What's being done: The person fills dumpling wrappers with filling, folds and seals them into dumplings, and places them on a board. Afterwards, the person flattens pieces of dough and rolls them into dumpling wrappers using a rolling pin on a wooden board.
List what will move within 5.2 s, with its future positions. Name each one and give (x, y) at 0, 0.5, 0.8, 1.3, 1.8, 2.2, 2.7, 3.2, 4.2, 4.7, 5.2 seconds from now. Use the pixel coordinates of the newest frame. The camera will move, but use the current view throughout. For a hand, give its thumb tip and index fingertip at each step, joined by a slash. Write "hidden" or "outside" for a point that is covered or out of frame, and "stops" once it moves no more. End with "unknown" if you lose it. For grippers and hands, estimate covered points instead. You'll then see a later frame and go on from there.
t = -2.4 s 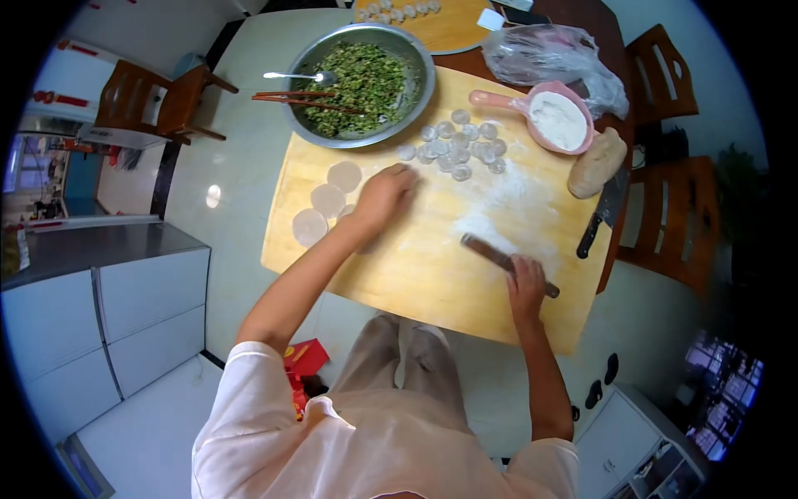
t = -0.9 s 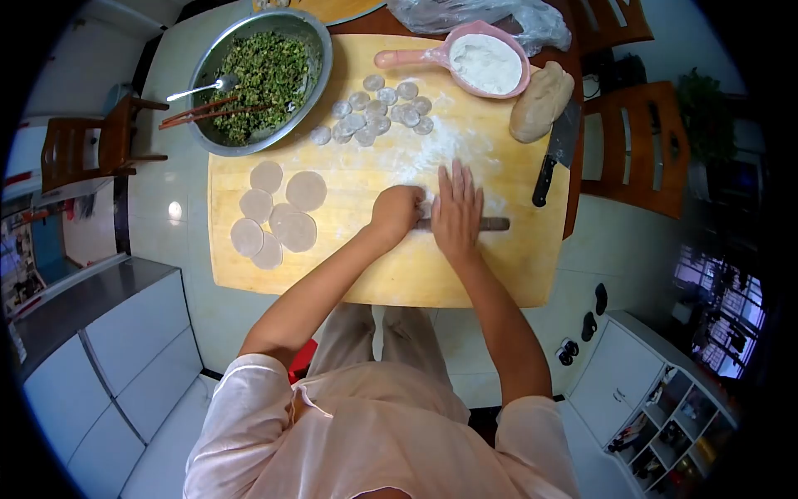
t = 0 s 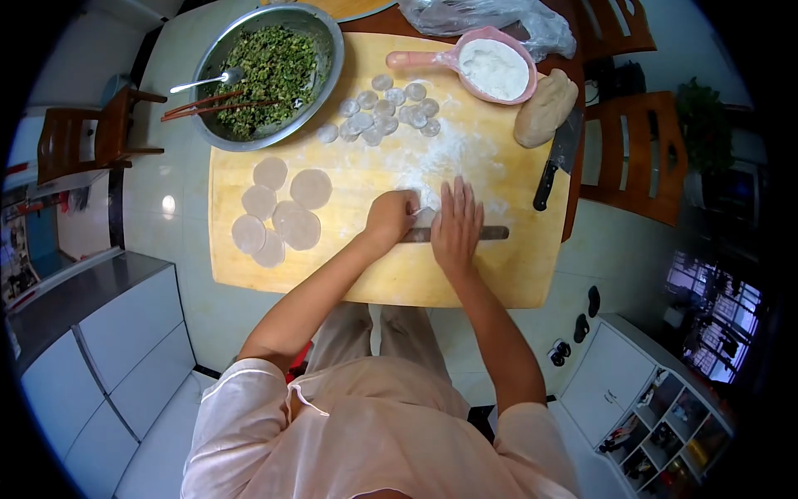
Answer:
dark wooden rolling pin: (451, 235) (446, 232) (443, 243) (440, 245) (439, 247) (440, 223) (439, 225) (438, 222) (439, 211) (439, 217) (436, 234)
round dough wrapper: (424, 218) (422, 219) (416, 221) (414, 222) (409, 225) (413, 216) (411, 217) (408, 214) (408, 209) (404, 215) (396, 220)
left hand: (412, 217)/(410, 213) (410, 217)/(410, 212) (407, 205)/(407, 205) (403, 208)/(402, 205) (399, 212)/(399, 207) (402, 205)/(400, 203) (395, 210)/(394, 208) (396, 205)/(394, 204) (395, 204)/(392, 199) (390, 209)/(387, 202) (386, 223)/(385, 215)
right hand: (442, 212)/(450, 183) (437, 208)/(446, 179) (435, 227)/(445, 199) (434, 233)/(444, 205) (431, 230)/(441, 201) (424, 182)/(437, 157) (425, 191)/(435, 163) (418, 181)/(434, 154) (416, 170)/(430, 144) (417, 177)/(430, 151) (413, 208)/(424, 186)

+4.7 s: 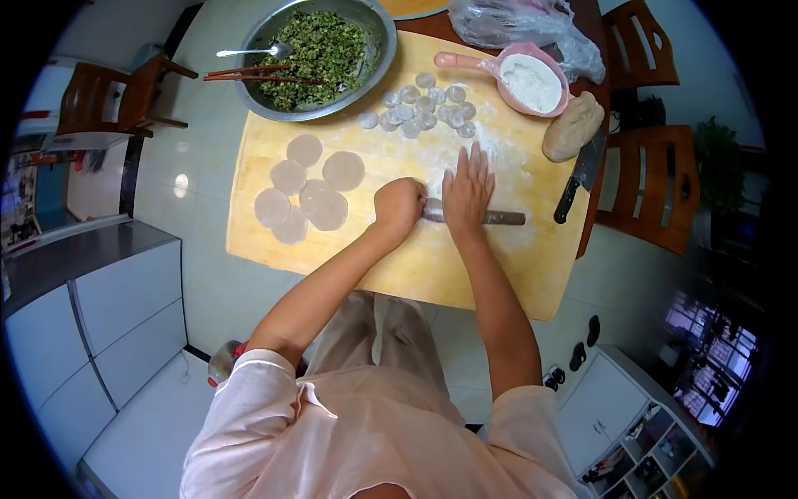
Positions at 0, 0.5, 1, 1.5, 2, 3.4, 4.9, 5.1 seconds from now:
dark wooden rolling pin: (466, 215) (462, 230) (458, 250) (514, 231) (492, 240) (476, 237) (465, 237) (472, 205)
round dough wrapper: (431, 210) (422, 215) (269, 174) stops
round dough wrapper: (368, 120) (368, 120) (368, 120) (422, 168) (471, 219) (456, 204) (439, 213) (446, 202)
left hand: (420, 201)/(417, 194) (413, 215)/(414, 206) (256, 165)/(251, 159) (376, 123)/(378, 114) (472, 214)/(476, 210) (448, 198)/(449, 195) (429, 205)/(427, 204) (436, 194)/(434, 193)
right hand: (450, 173)/(466, 150) (443, 203)/(456, 182) (451, 259)/(453, 238) (514, 243)/(524, 227) (486, 244)/(493, 222) (471, 224)/(486, 198) (460, 221)/(473, 195) (462, 162)/(476, 138)

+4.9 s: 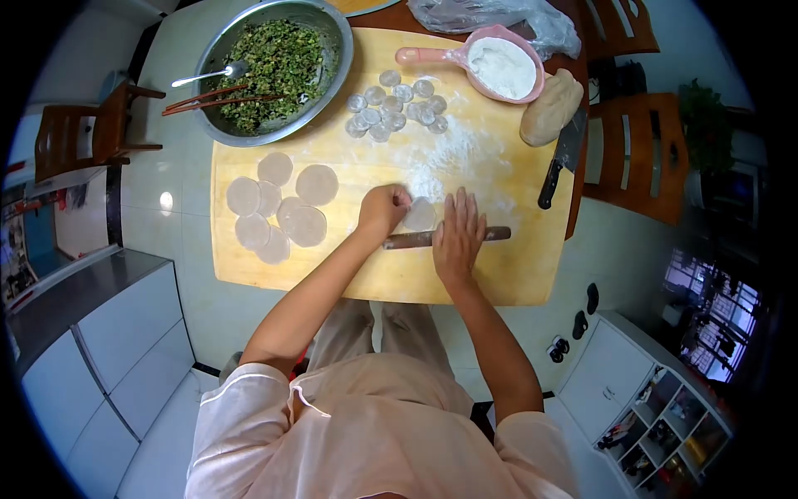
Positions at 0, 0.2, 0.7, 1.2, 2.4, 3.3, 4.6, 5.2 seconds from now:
dark wooden rolling pin: (448, 237) (451, 204) (448, 205) (448, 205) (445, 235) (443, 240) (450, 244) (445, 246)
round dough wrapper: (419, 213) (425, 202) (421, 204) (421, 206) (408, 213) (403, 221) (313, 238) (313, 238)
left hand: (407, 208)/(406, 207) (414, 196)/(411, 195) (409, 199)/(405, 197) (409, 198)/(406, 195) (399, 196)/(398, 197) (397, 223)/(396, 210) (416, 224)/(416, 220) (417, 217)/(415, 214)
right hand: (441, 221)/(452, 193) (436, 161)/(448, 134) (431, 165)/(441, 136) (430, 162)/(441, 134) (429, 218)/(440, 190) (426, 238)/(433, 213) (444, 254)/(443, 236) (437, 235)/(446, 207)

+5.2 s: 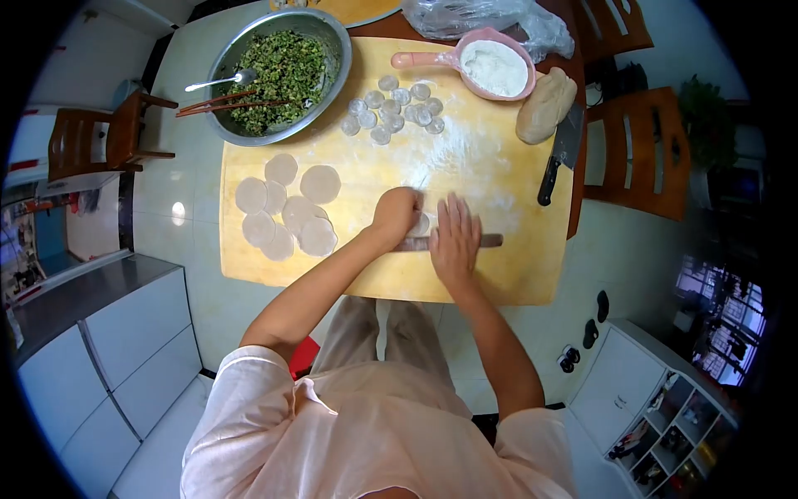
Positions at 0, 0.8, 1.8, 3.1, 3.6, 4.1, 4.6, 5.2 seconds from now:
dark wooden rolling pin: (444, 242) (434, 218) (432, 216) (434, 232) (433, 229) (433, 230) (431, 230) (437, 212)
round dough wrapper: (418, 225) (421, 216) (421, 214) (406, 211) (406, 213) (405, 213) (404, 212) (410, 208)
left hand: (416, 214)/(414, 211) (416, 205)/(414, 202) (416, 203)/(412, 201) (394, 212)/(392, 209) (395, 210)/(395, 208) (391, 207)/(393, 208) (391, 208)/(391, 200) (399, 199)/(395, 196)
right hand: (436, 231)/(444, 203) (433, 181)/(442, 154) (431, 174)/(444, 148) (425, 208)/(435, 179) (424, 202)/(433, 174) (424, 206)/(432, 177) (420, 205)/(430, 178) (424, 170)/(437, 144)

